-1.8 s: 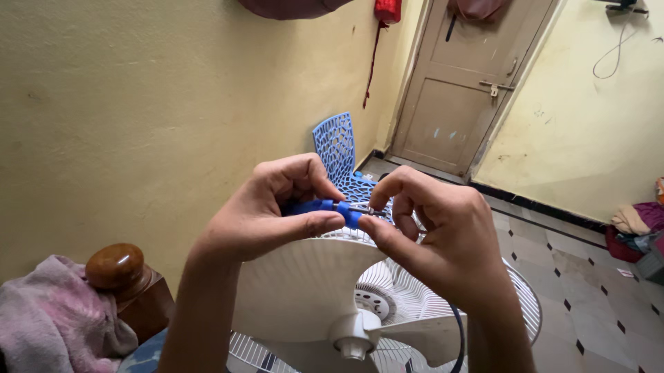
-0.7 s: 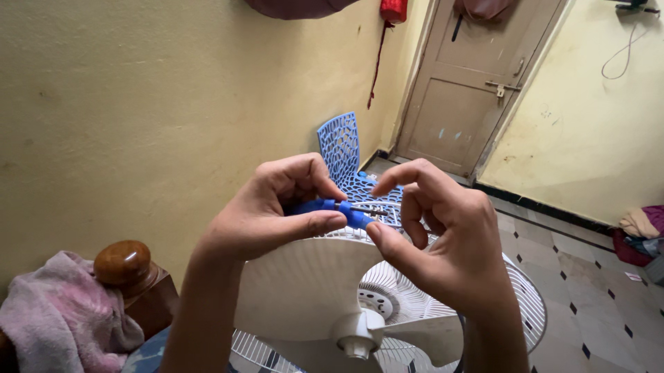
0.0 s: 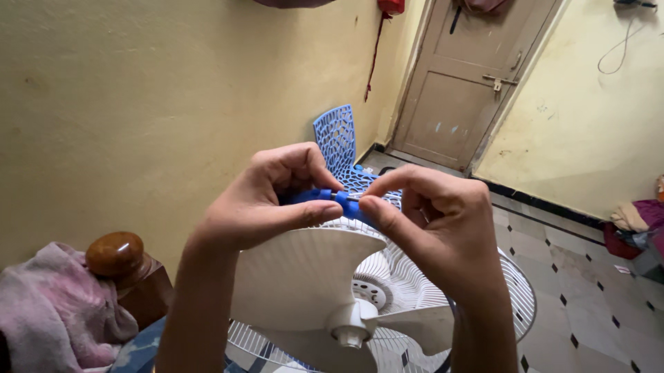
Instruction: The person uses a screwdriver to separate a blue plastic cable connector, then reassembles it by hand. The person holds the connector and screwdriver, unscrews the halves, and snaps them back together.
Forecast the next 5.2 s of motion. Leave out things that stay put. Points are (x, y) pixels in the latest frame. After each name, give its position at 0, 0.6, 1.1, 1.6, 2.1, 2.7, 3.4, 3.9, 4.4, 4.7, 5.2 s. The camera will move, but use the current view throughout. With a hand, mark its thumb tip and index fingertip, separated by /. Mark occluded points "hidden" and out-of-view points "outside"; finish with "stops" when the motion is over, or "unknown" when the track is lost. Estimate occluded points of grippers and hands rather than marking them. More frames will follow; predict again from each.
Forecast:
left hand: (334, 212)/(331, 193) (333, 217)/(330, 197) (336, 217)/(332, 197) (337, 217)/(334, 194) (333, 215)/(338, 194) (333, 221)/(340, 203) (332, 220)/(337, 199) (333, 225)/(336, 203) stops
right hand: (365, 204)/(372, 194) (367, 221)/(378, 195) (370, 218)/(373, 190) (365, 204)/(371, 198) (367, 210)/(375, 193) (363, 209)/(370, 205) (364, 209)/(367, 195) (362, 206)/(371, 203) (364, 218)/(371, 199) stops

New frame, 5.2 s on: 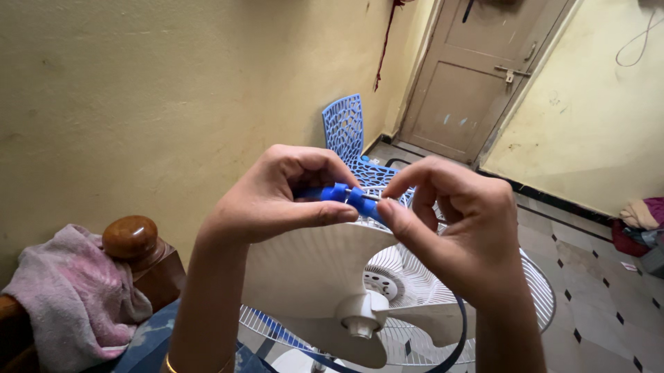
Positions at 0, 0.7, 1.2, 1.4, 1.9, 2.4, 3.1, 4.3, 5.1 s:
right hand: (387, 207)/(394, 193) (390, 217)/(393, 172) (389, 217)/(393, 180) (383, 210)/(390, 192) (383, 214)/(394, 188) (382, 217)/(393, 192) (381, 207)/(385, 190) (382, 216)/(390, 194) (378, 224)/(392, 181)

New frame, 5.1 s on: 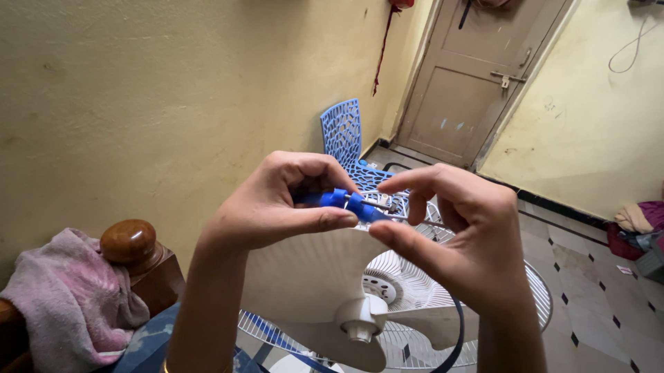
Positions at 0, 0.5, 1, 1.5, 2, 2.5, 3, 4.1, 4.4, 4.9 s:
right hand: (377, 230)/(392, 187) (386, 215)/(393, 193) (404, 226)/(405, 180) (388, 216)/(397, 193) (387, 214)/(394, 198) (394, 215)/(402, 192) (384, 204)/(390, 195) (386, 225)/(401, 182) (386, 208)/(394, 194) (392, 212)/(399, 196)

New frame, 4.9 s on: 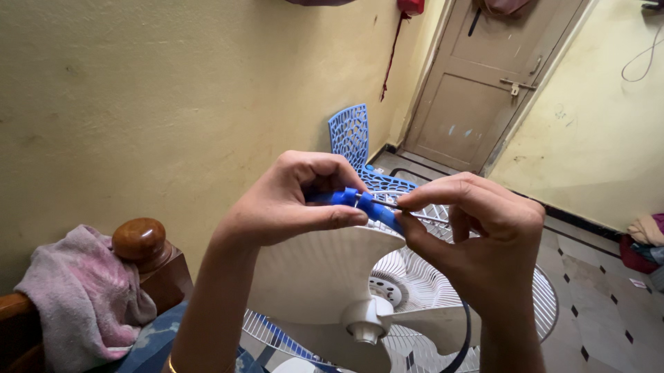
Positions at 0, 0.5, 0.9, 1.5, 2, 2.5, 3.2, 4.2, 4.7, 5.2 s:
blue plastic fan guard ring with connector ends: (361, 199) (361, 198) (361, 197) (360, 197) (361, 198) (360, 197) (359, 198) (362, 193) (349, 278) (342, 345)
long metal screw: (386, 204) (383, 201) (386, 201) (382, 200) (386, 203) (382, 201) (388, 203) (390, 196) (378, 284) (364, 340)
left hand: (359, 223)/(363, 200) (358, 220)/(361, 198) (359, 220)/(360, 198) (360, 220)/(361, 198) (362, 222)/(362, 202) (359, 219)/(360, 199) (360, 220)/(361, 200) (364, 217)/(367, 195) (355, 303)/(350, 271) (344, 370)/(337, 331)
right hand: (402, 214)/(410, 199) (400, 203)/(403, 191) (403, 210)/(412, 191) (398, 202)/(403, 193) (402, 211)/(411, 195) (396, 204)/(406, 196) (422, 215)/(414, 180) (422, 197)/(434, 181) (408, 304)/(418, 287) (375, 345)/(382, 334)

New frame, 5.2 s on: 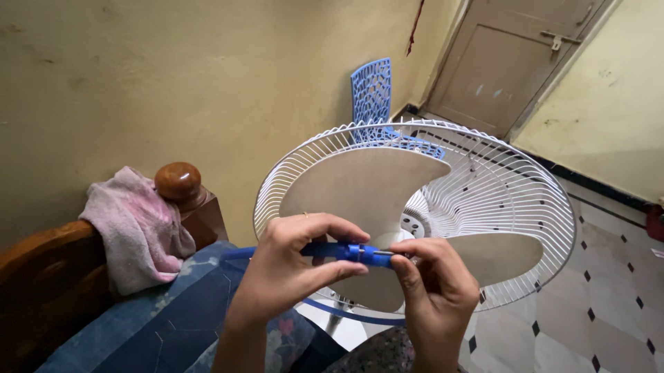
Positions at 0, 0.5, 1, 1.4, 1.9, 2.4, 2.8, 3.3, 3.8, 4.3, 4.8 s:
blue plastic fan guard ring with connector ends: (362, 254) (365, 258) (367, 267) (361, 269) (358, 274) (359, 290) (355, 295) (354, 300) (354, 302) (398, 248) (366, 338)
long metal screw: (383, 253) (386, 257) (389, 266) (386, 267) (383, 272) (374, 290) (368, 294) (340, 297) (339, 300) (355, 239) (377, 157)
left hand: (363, 272)/(359, 239) (345, 270)/(346, 246) (351, 278)/(347, 253) (344, 281)/(346, 256) (338, 285)/(340, 261) (346, 302)/(343, 277) (343, 307)/(340, 281) (340, 311)/(339, 287) (340, 310)/(339, 291) (374, 250)/(369, 235) (346, 162)/(341, 153)
right hand: (393, 257)/(399, 249) (395, 257)/(403, 253) (398, 259)/(403, 266) (404, 264)/(404, 250) (412, 276)/(410, 268) (376, 290)/(384, 288) (368, 295)/(375, 293) (370, 298)/(378, 295) (367, 297)/(377, 292) (397, 264)/(408, 235) (459, 209)/(467, 189)

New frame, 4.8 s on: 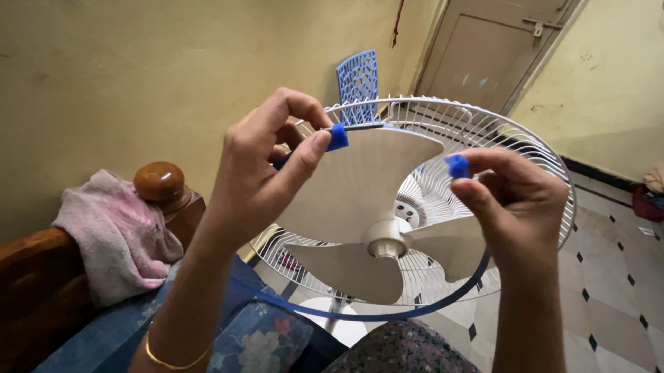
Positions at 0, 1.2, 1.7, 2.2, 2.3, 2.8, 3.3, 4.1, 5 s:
blue plastic fan guard ring with connector ends: (363, 317) (411, 202) (398, 232) (376, 233) (383, 247) (380, 253) (442, 163) (451, 2) (446, 40)
long metal screw: (363, 126) hidden hidden hidden hidden hidden (413, 134) outside (432, 16)
left hand: (331, 132)/(326, 125) (329, 162)/(324, 156) (198, 256)/(194, 254) (255, 347)/(262, 314) (250, 337)/(263, 308) (292, 282)/(289, 294) (431, 148)/(423, 167) outside/(397, 43) (432, 31)/(412, 48)
right hand: (451, 179)/(459, 159) (464, 201)/(456, 185) (486, 251)/(481, 243) (461, 256)/(458, 248) (470, 260)/(464, 249) (420, 260)/(424, 238) (446, 166)/(447, 144) outside outside

